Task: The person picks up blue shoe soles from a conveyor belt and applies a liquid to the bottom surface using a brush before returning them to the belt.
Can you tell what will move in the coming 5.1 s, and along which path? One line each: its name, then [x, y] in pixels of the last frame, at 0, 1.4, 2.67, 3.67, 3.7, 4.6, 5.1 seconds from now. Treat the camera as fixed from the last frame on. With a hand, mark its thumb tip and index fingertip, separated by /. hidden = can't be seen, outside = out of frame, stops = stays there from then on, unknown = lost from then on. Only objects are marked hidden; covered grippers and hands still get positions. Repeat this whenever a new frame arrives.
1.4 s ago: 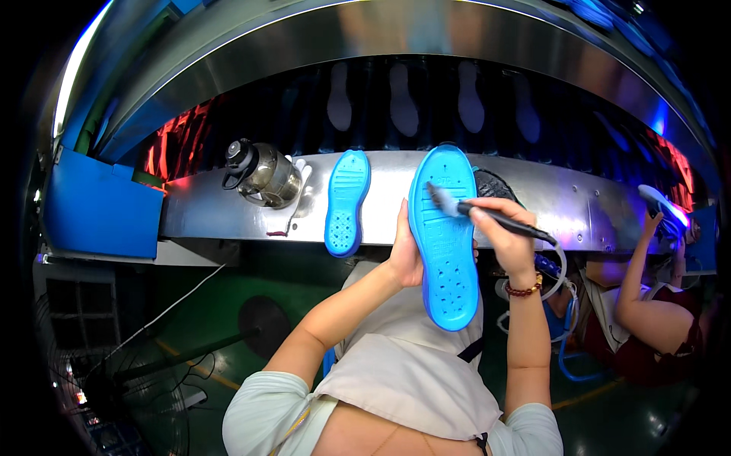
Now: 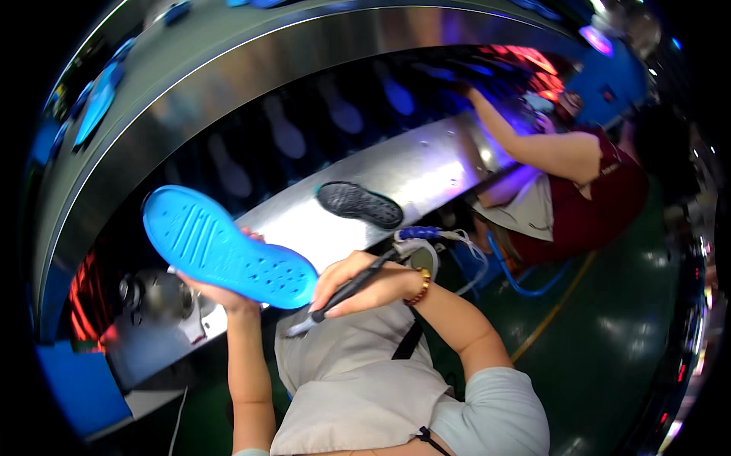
blue shoe sole: [228, 251] [320, 226] [265, 269] [244, 263] [241, 261] [249, 209] [281, 208]
black-handled brush with feed tube: [343, 293] [358, 295] [372, 283] [343, 281] [344, 291] [334, 291] [344, 331]
left hand: [179, 270]/[219, 218] [271, 255]/[302, 238] [202, 266]/[235, 249] [187, 272]/[240, 220] [184, 272]/[239, 219] [220, 254]/[251, 220] [224, 244]/[257, 220]
right hand: [333, 311]/[319, 302] [361, 313]/[342, 305] [368, 290]/[351, 277] [343, 305]/[327, 294] [342, 302]/[327, 291] [333, 300]/[320, 285] [344, 339]/[325, 335]

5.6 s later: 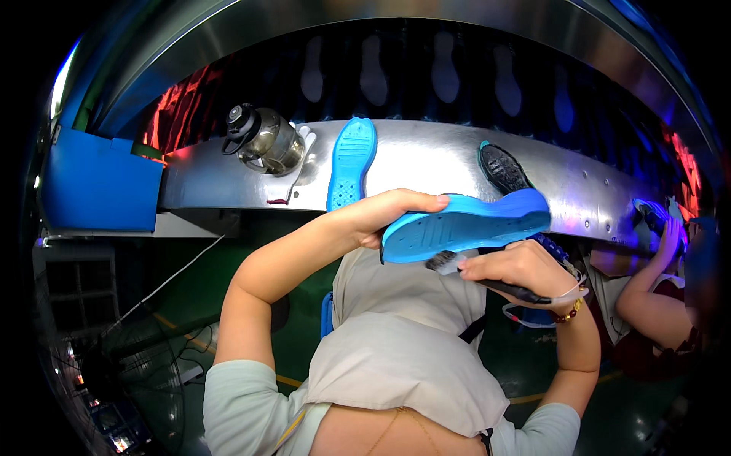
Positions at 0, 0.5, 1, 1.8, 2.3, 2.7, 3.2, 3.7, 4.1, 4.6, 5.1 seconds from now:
blue shoe sole: [468, 226] [449, 213] [447, 184] outside stops
black-handled brush with feed tube: [489, 279] [515, 236] [518, 182] [515, 206] [565, 94] [561, 86] [556, 76] [552, 68] stops
left hand: [448, 200]/[454, 216] [421, 191]/[430, 200] [409, 169]/[437, 179] outside outside outside outside outside outside [598, 5]/outside outside
right hand: [485, 282]/[473, 275] [509, 245]/[502, 231] [515, 182]/[508, 173] [507, 202]/[506, 192] [565, 76]/[586, 40] [552, 62]/[562, 23] [556, 63]/[571, 32] [553, 61]/[568, 32] [551, 55]/[562, 29] [553, 59]/[563, 32] [555, 64]/[569, 36]

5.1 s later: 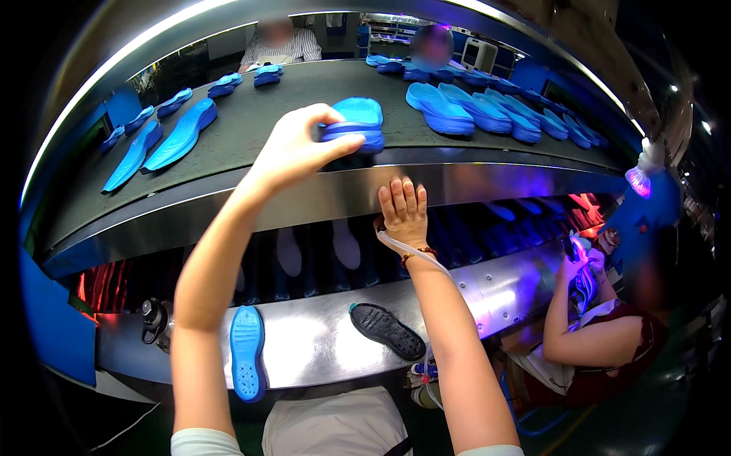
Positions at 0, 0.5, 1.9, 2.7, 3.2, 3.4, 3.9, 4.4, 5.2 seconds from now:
blue shoe sole: [354, 123] [328, 239] [304, 340] [323, 350] [326, 349] [325, 352] [323, 349] [313, 347] [299, 349]
left hand: [351, 142]/[341, 137] [265, 308]/[312, 278] outside [315, 394]/[301, 389] [310, 381]/[316, 386] stops
right hand: [385, 213]/[382, 188] [387, 211]/[386, 189] [387, 213]/[388, 184] [390, 213]/[393, 187] [392, 213]/[394, 186] [389, 212]/[394, 188] [394, 213]/[397, 187] [396, 210]/[399, 186] [396, 209]/[402, 184]

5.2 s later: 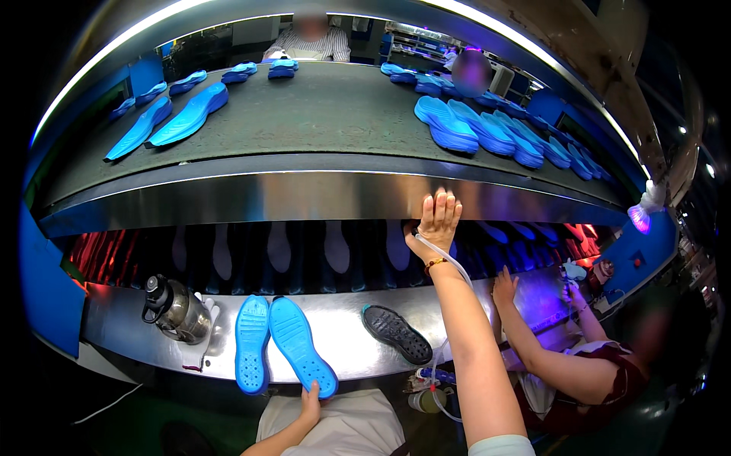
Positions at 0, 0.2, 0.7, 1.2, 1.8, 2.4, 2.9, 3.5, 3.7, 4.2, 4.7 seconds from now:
black-handled brush with feed tube: hidden hidden hidden hidden hidden hidden hidden [431, 320] [430, 334] [416, 352] [399, 329]
blue shoe sole: [302, 347] [307, 347] [308, 347] [309, 347] [311, 347] [316, 345] [316, 345] [292, 376] [323, 362] [342, 359] [365, 369]
left hand: [313, 381]/[317, 380] [312, 380]/[315, 380] [317, 384]/[321, 381] [318, 380]/[320, 380] [318, 381]/[324, 380] [328, 381]/[327, 379] [326, 380]/[328, 381] [270, 381]/[306, 363] [316, 363]/[337, 351] [296, 342]/[354, 341] [317, 351]/[377, 345]
right hand: [416, 219]/[429, 196] [415, 220]/[428, 196] [417, 219]/[431, 196] [420, 219]/[435, 196] [422, 221]/[432, 198] [424, 221]/[437, 196] [423, 219]/[440, 196] [435, 308]/[423, 307] [446, 323]/[427, 325] [414, 355]/[410, 343] [400, 330]/[394, 319]

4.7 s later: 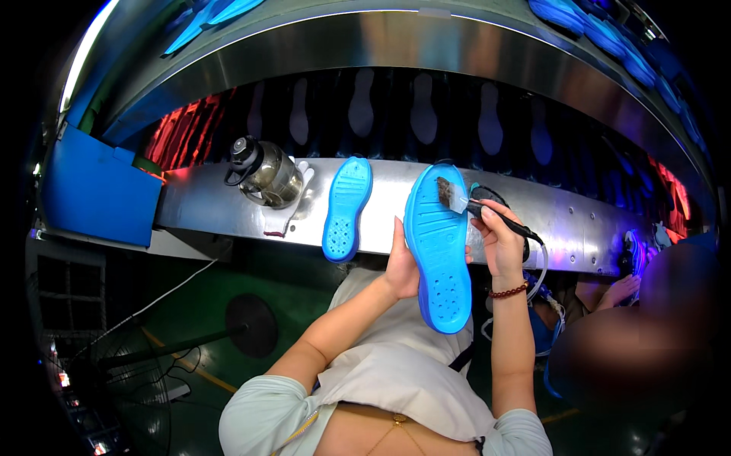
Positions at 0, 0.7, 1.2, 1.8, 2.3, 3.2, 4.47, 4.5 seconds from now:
black-handled brush with feed tube: [485, 212] [474, 257] [462, 252] [469, 277] [479, 266] [460, 307] [481, 298] [486, 291]
blue shoe sole: [440, 247] [419, 231] [427, 233] [388, 192] [383, 184] [464, 240] [398, 236] [393, 215]
left hand: [394, 217]/[459, 224] [375, 199]/[436, 204] [372, 199]/[442, 202] [323, 189]/[412, 168] [315, 175]/[411, 160] [418, 232]/[444, 234] [342, 195]/[383, 199] [337, 188]/[381, 191]
right hand: [487, 213]/[483, 200] [466, 265]/[460, 251] [461, 255]/[456, 238] [462, 280]/[458, 266] [471, 278]/[469, 260] [446, 316]/[439, 303] [471, 299]/[468, 282] [472, 299]/[469, 280]

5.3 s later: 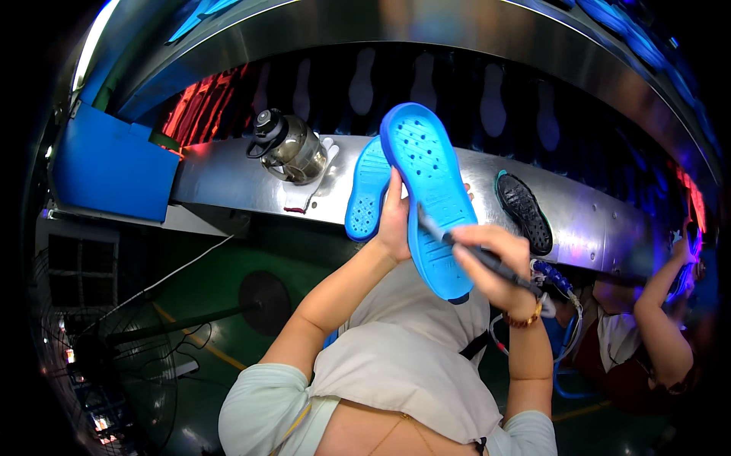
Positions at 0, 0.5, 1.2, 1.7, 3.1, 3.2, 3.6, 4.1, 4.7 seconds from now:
black-handled brush with feed tube: [480, 254] [497, 269] [477, 275] [465, 305] [484, 214] [485, 209] [515, 188] [522, 239] [534, 238]
blue shoe sole: [431, 202] [409, 177] [453, 149] [479, 167] [462, 210] [462, 205] [454, 203] [452, 132] outside
left hand: [392, 166]/[456, 169] [357, 147]/[428, 145] [404, 172]/[445, 165] [415, 165]/[451, 165] [444, 213]/[454, 211] [445, 209]/[456, 203] [431, 199]/[451, 205] [366, 157]/[413, 140] outside
right hand: [463, 252]/[463, 236] [485, 278]/[483, 261] [469, 283]/[466, 264] [458, 310]/[450, 297] [473, 201]/[473, 216] [474, 195]/[473, 211] [499, 181]/[507, 171] [559, 237]/[520, 226] [529, 244]/[533, 224]

